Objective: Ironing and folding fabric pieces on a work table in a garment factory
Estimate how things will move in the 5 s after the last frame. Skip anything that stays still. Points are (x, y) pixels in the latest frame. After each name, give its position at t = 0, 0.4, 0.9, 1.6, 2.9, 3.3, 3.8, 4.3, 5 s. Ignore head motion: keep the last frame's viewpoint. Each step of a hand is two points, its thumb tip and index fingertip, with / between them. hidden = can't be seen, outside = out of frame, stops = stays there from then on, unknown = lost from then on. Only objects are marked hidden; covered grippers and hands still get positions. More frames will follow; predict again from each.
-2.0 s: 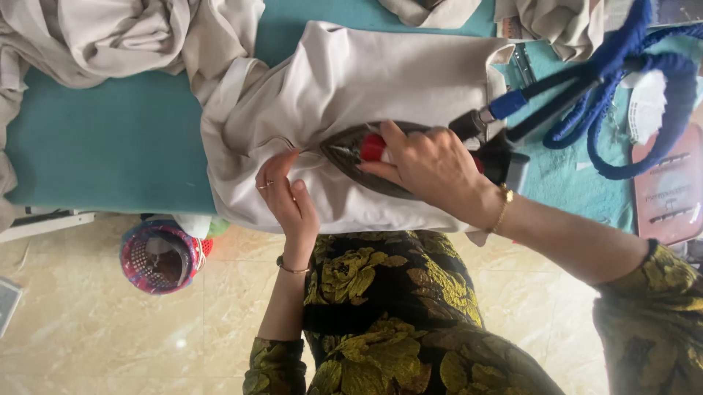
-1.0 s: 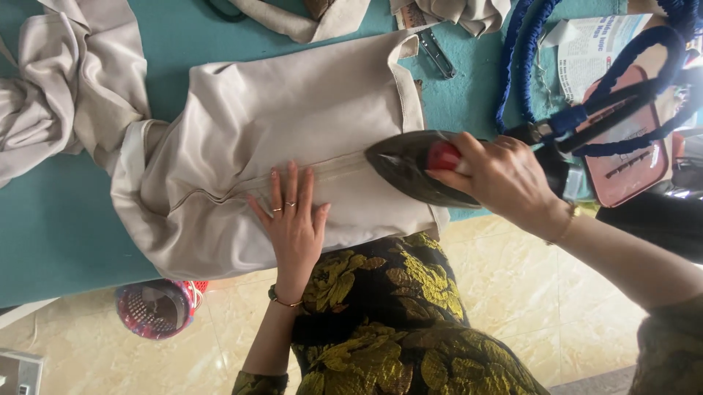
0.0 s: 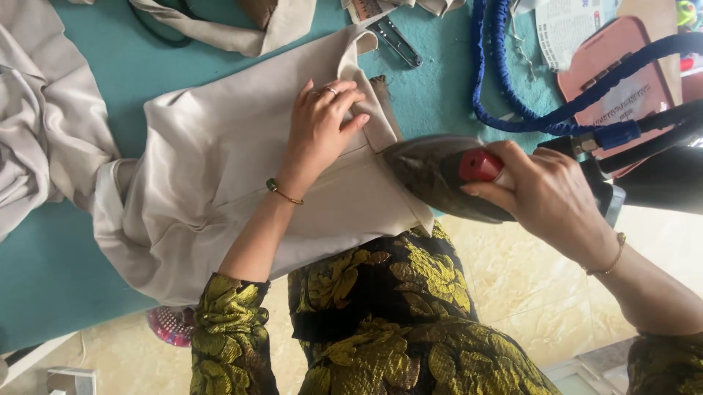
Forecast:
steam iron with red handle and blue hose: (489, 179) (456, 165) (463, 175) (647, 137) (643, 126) (624, 142) stops
beige satin garment with seams: (253, 170) (258, 178) (256, 174) (269, 186) (250, 193) (245, 198) (257, 196) (318, 177) (309, 185)
left hand: (362, 117)/(361, 105) (356, 115)/(356, 92) (340, 126)/(342, 113) (399, 196)/(391, 156) (307, 191)/(293, 166) (358, 227)/(338, 201) (357, 218)/(356, 218) (452, 217)/(456, 206) (224, 237)/(188, 235)
right hand: (472, 191)/(489, 156) (438, 159)/(459, 136) (443, 196)/(450, 162) (663, 113)/(668, 118) (653, 104)/(662, 101) (451, 139)/(445, 122) (391, 85)/(407, 91) (480, 81)/(501, 64) (365, 94)/(366, 86)

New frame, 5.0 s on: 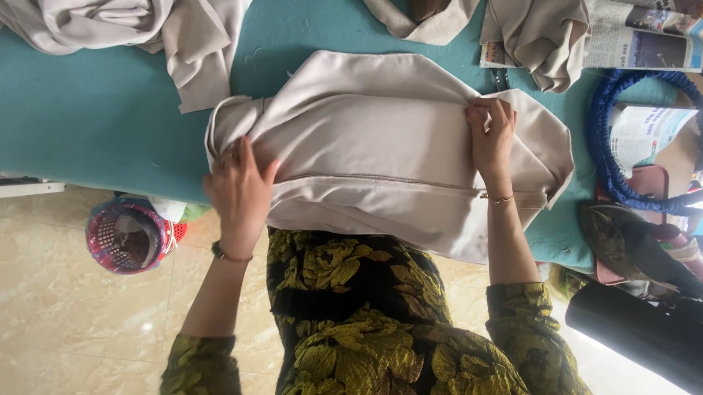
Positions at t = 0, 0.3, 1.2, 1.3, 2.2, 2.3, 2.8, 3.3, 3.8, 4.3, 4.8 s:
steam iron with red handle and blue hose: (645, 244) (645, 244) (645, 244) (645, 244) (640, 252) (621, 251) (442, 178) (434, 177) (467, 195) (375, 153) (506, 204)
beige satin garment with seams: (384, 154) (380, 151) (394, 145) (395, 146) (394, 145) (393, 144) (371, 127) (369, 131) (373, 133) (392, 126) (387, 143)
left hand: (280, 159)/(248, 140) (270, 122)/(262, 120) (382, 188)/(373, 172) (371, 185)/(364, 168) (364, 190)/(351, 156) (348, 187)/(334, 150) (295, 160)/(293, 132) (271, 152)/(275, 129) (268, 152)/(276, 130) (232, 151)/(260, 127) (244, 153)/(266, 132)
right hand: (469, 107)/(472, 101) (472, 104)/(477, 109) (474, 203)/(487, 193) (485, 207)/(493, 199) (635, 246)/(659, 258) (623, 253)/(656, 247) (414, 186)/(443, 154) (401, 189)/(428, 156) (446, 198)/(473, 174) (324, 157)/(364, 130) (506, 208)/(533, 195)

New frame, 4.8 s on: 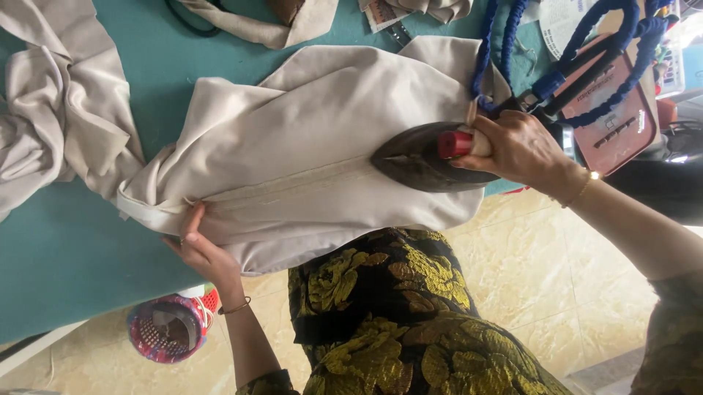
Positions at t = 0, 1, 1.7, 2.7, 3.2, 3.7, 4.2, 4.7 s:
steam iron with red handle and blue hose: (461, 154) (603, 120) (613, 115) stops
beige satin garment with seams: (319, 156) (360, 133) (347, 129) (367, 149) (356, 143) (353, 134) (359, 137) (374, 150)
left hand: (185, 239)/(201, 205) (348, 198)/(325, 163) (324, 215)/(317, 207) (354, 163)/(365, 161) (216, 95)/(210, 92) (263, 212)/(232, 193) (242, 200)/(239, 207) (260, 221)/(240, 212)
right hand: (452, 166)/(474, 139) (668, 83)/(677, 98) (363, 114)/(392, 90) (481, 72)/(489, 57) (410, 41)/(420, 46) (429, 169)/(437, 145) (434, 176)/(441, 186) (461, 175)/(471, 167)

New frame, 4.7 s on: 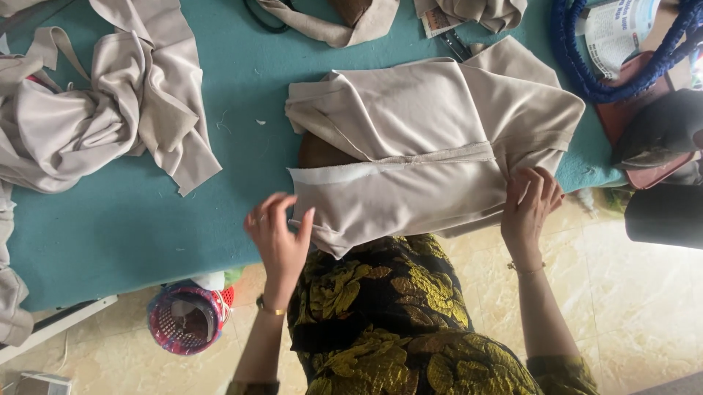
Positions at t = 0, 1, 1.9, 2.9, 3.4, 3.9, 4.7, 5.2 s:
beige satin garment with seams: (428, 148) (419, 150) (413, 150) (414, 146) (413, 148) (417, 147) (431, 144) (429, 144)
left hand: (313, 210)/(296, 199) (318, 182)/(312, 179) (302, 190)/(306, 184) (326, 175)/(322, 177) (282, 172)/(281, 178) (335, 175)/(325, 160) (326, 193)/(330, 186) (422, 203)/(418, 179)
right hand: (510, 179)/(519, 173) (525, 135)/(548, 110) (460, 150)/(466, 138) (459, 148)/(463, 138) (462, 150)/(465, 139) (470, 148)/(470, 133) (529, 148)/(528, 139) (467, 160)/(467, 135)

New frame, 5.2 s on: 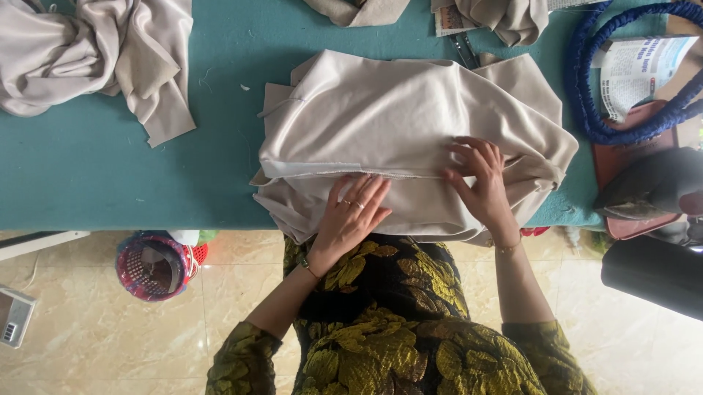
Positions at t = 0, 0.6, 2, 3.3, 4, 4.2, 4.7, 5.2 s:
steam iron with red handle and blue hose: (657, 189) (657, 189) (685, 188) (471, 187) (420, 179) (456, 184) (539, 218) (530, 241)
beige satin garment with seams: (409, 148) (406, 145) (416, 145) (391, 131) (387, 127) (389, 130) (407, 140) (408, 148)
left hand: (390, 207)/(390, 182) (396, 202)/(379, 163) (367, 197)/(341, 159) (334, 203)/(313, 168) (283, 213)/(271, 164) (284, 209)/(275, 163) (291, 183)/(271, 158) (265, 155)/(256, 160)
right hand: (441, 173)/(448, 148) (419, 173)/(431, 139) (681, 196)/outside (424, 200)/(438, 165) (359, 192)/(382, 164) (405, 187)/(423, 168) (521, 203)/(533, 191) (524, 238)/(544, 213)

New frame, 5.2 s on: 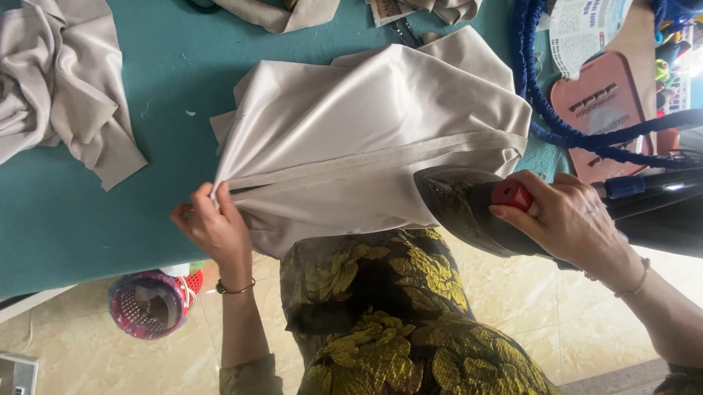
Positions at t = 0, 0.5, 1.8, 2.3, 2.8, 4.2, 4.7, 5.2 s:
steam iron with red handle and blue hose: (511, 214) (474, 217) (369, 174) (410, 180) (420, 196) (647, 154) stops
beige satin garment with seams: (368, 148) (342, 148) (330, 142) (343, 134) (357, 125) (344, 146) (395, 146) (363, 137)
left hand: (223, 183)/(215, 189) (255, 184)/(240, 171) (289, 219)/(268, 187) unknown
right hand: (496, 219)/(512, 190) (464, 224)/(475, 186) (306, 182)/(335, 157) (339, 180)/(361, 149) (353, 205)/(362, 172) (473, 128)/(503, 90) (467, 75)/(477, 65) (374, 146)/(394, 108)

